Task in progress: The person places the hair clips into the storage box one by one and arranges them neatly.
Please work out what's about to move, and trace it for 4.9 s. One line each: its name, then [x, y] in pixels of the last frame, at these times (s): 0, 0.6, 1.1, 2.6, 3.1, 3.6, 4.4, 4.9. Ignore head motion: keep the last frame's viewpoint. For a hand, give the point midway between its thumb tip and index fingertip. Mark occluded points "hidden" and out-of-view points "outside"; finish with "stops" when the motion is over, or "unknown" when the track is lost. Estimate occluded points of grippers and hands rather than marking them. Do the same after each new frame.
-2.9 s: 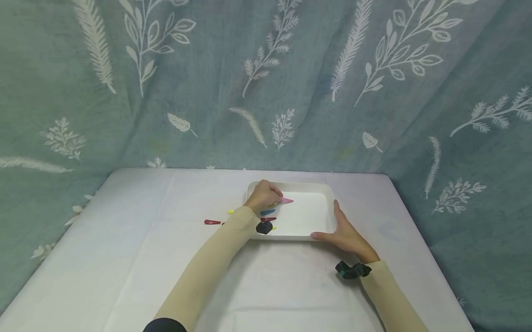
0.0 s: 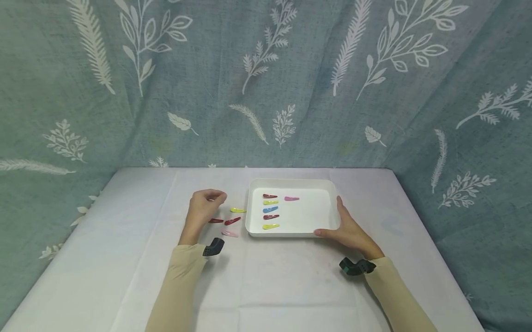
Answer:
yellow hair clip: [237, 210] [237, 210] [239, 210] [238, 207] [240, 204] [241, 201] [265, 195] [277, 193]
left hand: [215, 195] [220, 205] [222, 209] [222, 205] [222, 202] [225, 199] [246, 193] [260, 191]

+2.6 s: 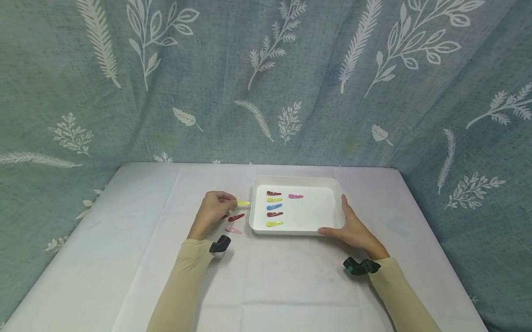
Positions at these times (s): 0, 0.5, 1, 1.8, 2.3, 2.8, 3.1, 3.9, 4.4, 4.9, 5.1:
yellow hair clip: [242, 204] [244, 201] [245, 198] [269, 193] [281, 191] [290, 191] [293, 193] [296, 199] stops
left hand: [226, 201] [226, 198] [229, 196] [250, 190] [265, 189] [274, 190] [277, 191] [280, 197] stops

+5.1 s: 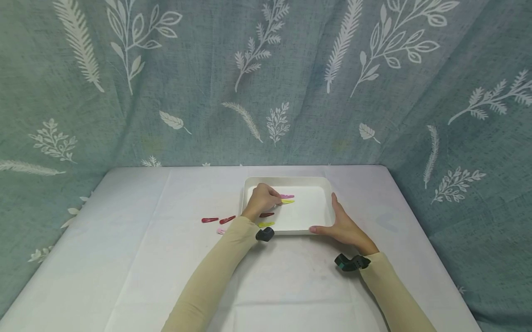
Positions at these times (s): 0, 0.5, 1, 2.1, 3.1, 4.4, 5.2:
left hand: [271, 200] [271, 200] [269, 198] [226, 188] [194, 198] [196, 217] [196, 221]

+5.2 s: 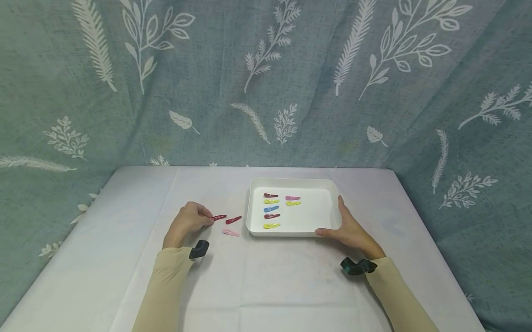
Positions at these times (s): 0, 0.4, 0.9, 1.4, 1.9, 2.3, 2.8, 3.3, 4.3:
red hair clip: [219, 218] [219, 216] [220, 213] [224, 209] [227, 206] [234, 205] [246, 199] [257, 195] [279, 195]
left hand: [203, 220] [203, 218] [205, 214] [209, 208] [212, 206] [218, 203] [229, 199] [239, 195] [263, 194]

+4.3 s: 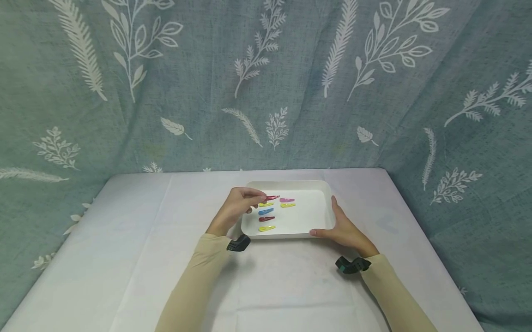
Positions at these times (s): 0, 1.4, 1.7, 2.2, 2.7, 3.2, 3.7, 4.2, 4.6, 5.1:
red hair clip: [272, 197] [288, 207] stops
left hand: [256, 197] [272, 206] [273, 208] [273, 209] [273, 209] [273, 210] [272, 208] [259, 199] [245, 200] [223, 198]

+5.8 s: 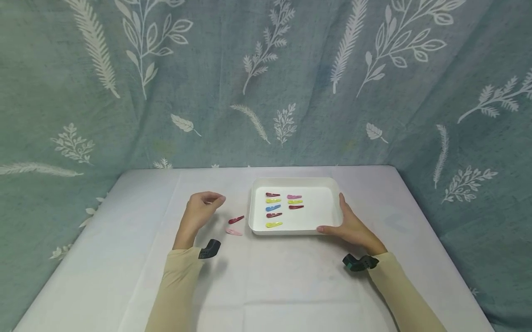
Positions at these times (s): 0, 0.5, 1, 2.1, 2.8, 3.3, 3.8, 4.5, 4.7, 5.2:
red hair clip: [236, 219] [236, 219] [236, 219] [236, 219] [235, 217] [237, 212] [238, 207] [244, 204] [250, 201] [263, 196]
left hand: [214, 197] [215, 208] [218, 215] [220, 222] [221, 218] [222, 212] [223, 207] [229, 203] [234, 201] [248, 197]

